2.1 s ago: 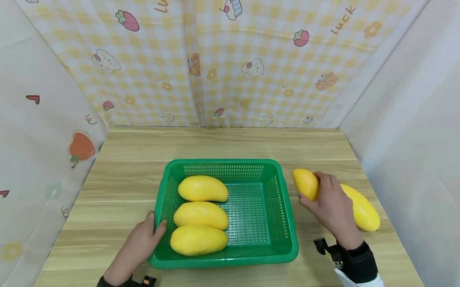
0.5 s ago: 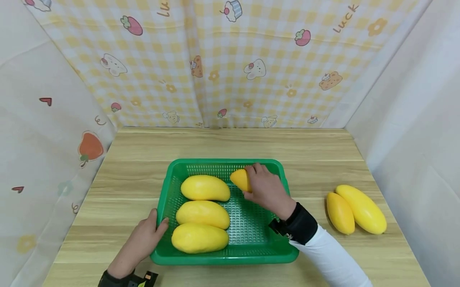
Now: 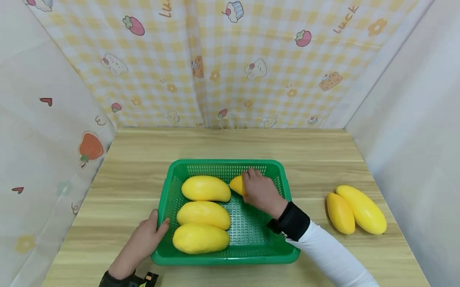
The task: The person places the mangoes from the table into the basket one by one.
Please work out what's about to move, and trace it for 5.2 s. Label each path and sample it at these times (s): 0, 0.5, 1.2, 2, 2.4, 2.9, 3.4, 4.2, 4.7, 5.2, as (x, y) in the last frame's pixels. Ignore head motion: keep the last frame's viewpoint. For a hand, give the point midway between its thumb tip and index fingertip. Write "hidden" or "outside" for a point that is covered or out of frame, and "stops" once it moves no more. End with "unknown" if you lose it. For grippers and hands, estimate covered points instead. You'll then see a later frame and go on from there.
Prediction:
small orange-yellow mango: (341, 214) (341, 214) (341, 214) (341, 214) (341, 214) (341, 214) (339, 211) (339, 212) (334, 210) (330, 211)
right hand: (241, 188) (243, 186) (242, 183) (263, 173) (300, 174) (322, 186) (331, 198) (334, 211) (331, 210) (331, 210)

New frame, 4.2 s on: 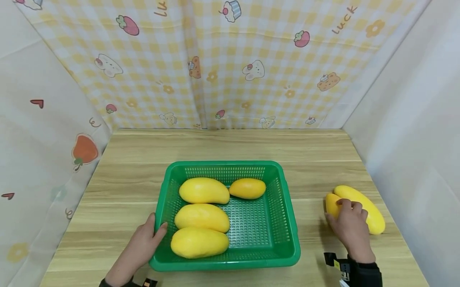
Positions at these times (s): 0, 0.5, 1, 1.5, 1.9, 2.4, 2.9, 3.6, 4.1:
small orange-yellow mango: (339, 213) (333, 211) (329, 212) (326, 208) (323, 198) (313, 187) (290, 181) (258, 188) (244, 198)
right hand: (333, 212) (330, 211) (330, 211) (326, 206) (322, 197) (312, 187) (289, 180) (256, 188) (243, 202)

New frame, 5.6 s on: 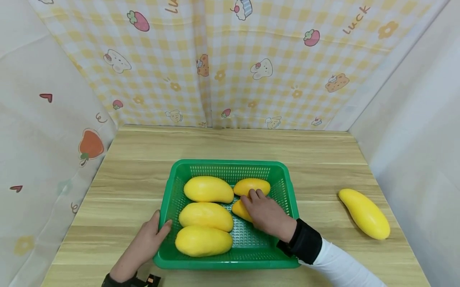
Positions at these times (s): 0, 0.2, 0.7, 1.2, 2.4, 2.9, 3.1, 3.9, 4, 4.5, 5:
large long yellow mango: (365, 214) (365, 214) (365, 214) (365, 214) (365, 214) (363, 212) (363, 212) (362, 212) (363, 212) (360, 212) (349, 196)
right hand: (245, 210) (244, 208) (247, 206) (264, 197) (335, 196) (353, 204) (355, 204) (362, 206) (362, 205) (360, 206) (347, 191)

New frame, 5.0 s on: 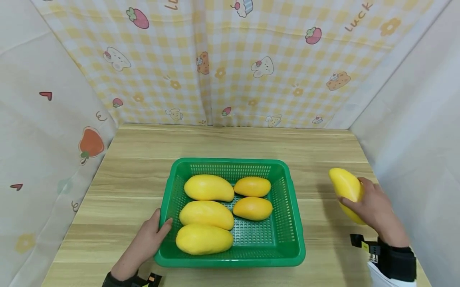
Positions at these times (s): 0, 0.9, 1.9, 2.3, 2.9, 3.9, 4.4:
large long yellow mango: (350, 195) (293, 179) (252, 207) (252, 221) (254, 228) (254, 233) (255, 233)
right hand: (348, 190) (290, 176) (247, 206) (247, 222) (248, 231) (249, 226) (253, 222)

